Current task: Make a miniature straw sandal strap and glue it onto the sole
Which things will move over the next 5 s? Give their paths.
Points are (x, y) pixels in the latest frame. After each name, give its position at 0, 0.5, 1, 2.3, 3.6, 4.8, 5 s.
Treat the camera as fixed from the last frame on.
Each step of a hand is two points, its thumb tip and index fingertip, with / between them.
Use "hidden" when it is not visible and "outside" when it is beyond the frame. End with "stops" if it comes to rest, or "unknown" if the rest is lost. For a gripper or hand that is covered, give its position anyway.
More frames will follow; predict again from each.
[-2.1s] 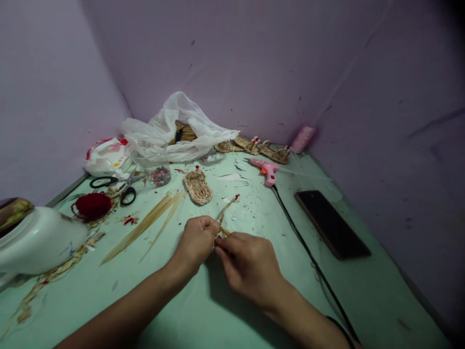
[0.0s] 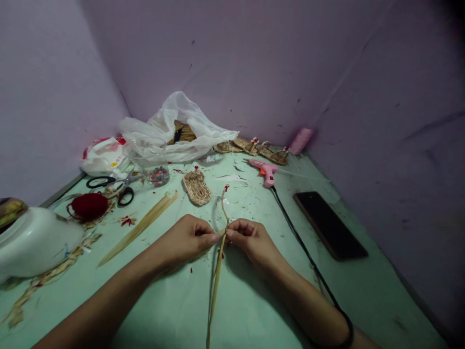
flat straw strip: (217, 236) (218, 234) (210, 249) (212, 256) (231, 267) (239, 275) (256, 273)
left hand: (221, 238)/(207, 250) (217, 237)/(205, 252) (216, 236)/(219, 237) (221, 242)/(219, 247) (227, 236)/(221, 247) (229, 237)/(220, 243) (233, 237)/(225, 245)

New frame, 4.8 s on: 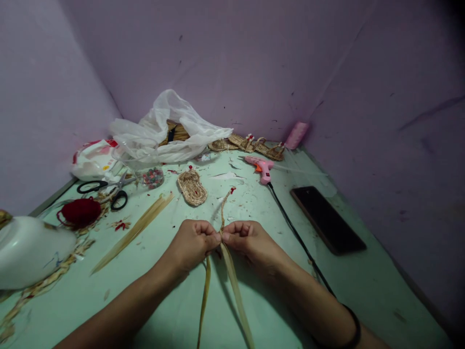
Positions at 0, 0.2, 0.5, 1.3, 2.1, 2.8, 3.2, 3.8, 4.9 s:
braided straw strap with red tie: (222, 232) (222, 231) (223, 232) (221, 231) (225, 230) (247, 258) (217, 226) (217, 227) (224, 223)
flat straw strip: (233, 278) (250, 275) (250, 279) (246, 277) (218, 285) (218, 321) (201, 289) (199, 293) hidden
left hand: (224, 237)/(215, 244) (228, 238)/(220, 246) (227, 239)/(217, 248) (218, 237)/(218, 246) (227, 233)/(220, 244) (244, 278)/(232, 292) (223, 229)/(215, 241) (225, 232)/(220, 243) (224, 256)/(229, 257)
right hand: (218, 238)/(222, 238) (222, 236)/(225, 235) (223, 242)/(225, 235) (226, 238)/(224, 245) (242, 203)/(239, 213) (247, 202)/(245, 210) (217, 234)/(214, 235) (215, 235)/(217, 244) (222, 226)/(225, 233)

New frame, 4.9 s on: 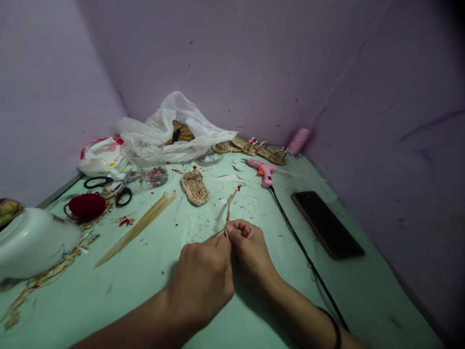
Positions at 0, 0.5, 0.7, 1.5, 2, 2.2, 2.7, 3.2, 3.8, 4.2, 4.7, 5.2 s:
flat straw strip: hidden (184, 297) (185, 293) (218, 292) (205, 304) (206, 300) (180, 297) (213, 287) (234, 290) (226, 324) (249, 295) (244, 296)
left hand: (226, 255)/(230, 256) (225, 235)/(226, 245) (223, 237)/(221, 248) (219, 234)/(219, 239) (223, 225)/(218, 236) (227, 231)/(224, 242) (221, 234)/(216, 246) (224, 233)/(226, 237) (221, 238)/(220, 244) (220, 233)/(219, 237) (223, 234)/(220, 241) (219, 236)/(213, 244)
right hand: (225, 226)/(228, 232) (221, 228)/(225, 237) (220, 233)/(223, 236) (223, 242)/(219, 252) (231, 226)/(227, 229) (222, 232)/(223, 241) (226, 229)/(227, 232) (226, 226)/(229, 233) (222, 234)/(221, 241) (220, 250)/(215, 256) (225, 229)/(221, 234) (222, 238)/(225, 245)

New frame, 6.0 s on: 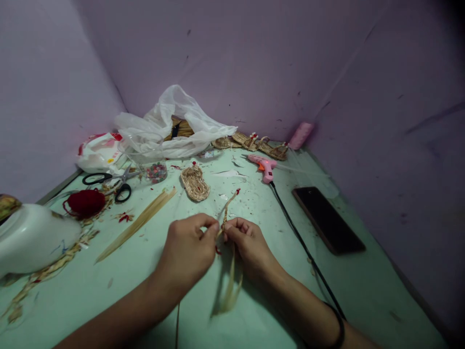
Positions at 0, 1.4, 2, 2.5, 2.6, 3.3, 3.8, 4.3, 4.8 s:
braided straw strap with red tie: (225, 221) (218, 220) (243, 233) (253, 255) (251, 244) (223, 219) (225, 215) (226, 215) (218, 218)
flat straw strip: (236, 289) hidden (229, 306) (228, 330) (236, 324) (225, 279) (220, 276) (217, 277) (214, 275)
left hand: (221, 229)/(221, 234) (218, 227)/(212, 234) (234, 249)/(223, 259) (244, 290)/(232, 296) (244, 269)/(230, 280) (226, 233)/(222, 244) (219, 233)/(217, 242) (222, 227)/(222, 227) (220, 235)/(217, 243)
right hand: (222, 226)/(226, 233) (218, 246)/(214, 246) (260, 194)/(250, 204) (256, 200)/(255, 208) (261, 194)/(260, 202) (225, 232)/(227, 239) (223, 225)/(226, 229) (224, 223)/(228, 228) (217, 229)/(220, 233)

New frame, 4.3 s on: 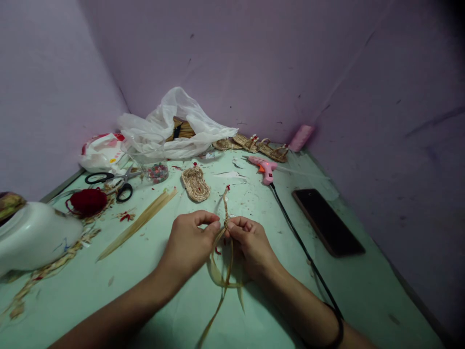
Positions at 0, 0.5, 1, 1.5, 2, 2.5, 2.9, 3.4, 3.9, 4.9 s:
braided straw strap with red tie: (227, 215) (218, 219) (218, 218) (219, 217) (225, 219) (225, 216) (225, 216) (218, 219) (220, 218) (228, 226)
flat straw strip: (217, 276) (213, 274) (218, 268) (221, 262) (218, 270) (219, 272) (220, 274) (236, 276) (243, 275) (257, 272)
left hand: (222, 227)/(223, 227) (220, 235)/(217, 243) (218, 232)/(217, 236) (218, 229)/(217, 235) (222, 229)/(218, 236) (221, 243)/(222, 249) (217, 225)/(219, 224) (219, 238)/(218, 246) (216, 238)/(218, 242) (226, 239)/(220, 252)
right hand: (224, 224)/(228, 228) (218, 230)/(220, 233) (221, 246)/(216, 253) (229, 225)/(228, 226) (224, 232)/(227, 239) (224, 228)/(227, 232) (223, 225)/(227, 234) (217, 236)/(220, 241) (222, 239)/(221, 247) (250, 200)/(248, 215)

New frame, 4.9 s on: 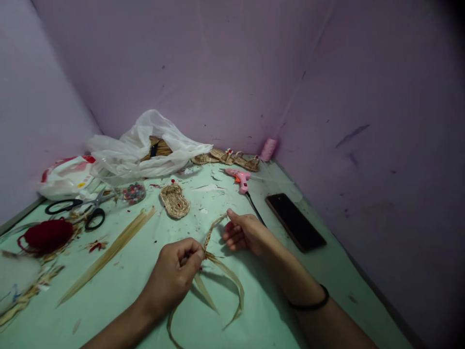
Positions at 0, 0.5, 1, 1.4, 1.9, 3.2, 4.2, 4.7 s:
braided straw strap with red tie: (207, 239) (225, 252) (223, 247) (204, 231) (206, 227) (196, 230) (196, 229) (201, 230)
flat straw strip: (234, 281) (245, 323) (243, 304) (232, 304) (212, 296) (210, 300) hidden hidden
left hand: (204, 253)/(199, 268) (210, 281)/(204, 292) (215, 267)/(207, 279) (205, 249)/(202, 259) (201, 251)/(202, 263) (197, 251)/(195, 259) (198, 245)/(189, 251) (200, 252)/(201, 259)
right hand: (227, 211)/(226, 226) (234, 210)/(230, 215) (231, 205)/(224, 219) (200, 248)/(202, 263) (204, 238)/(204, 245) (199, 246)/(195, 255) (203, 260)/(196, 264) (199, 249)/(203, 258)

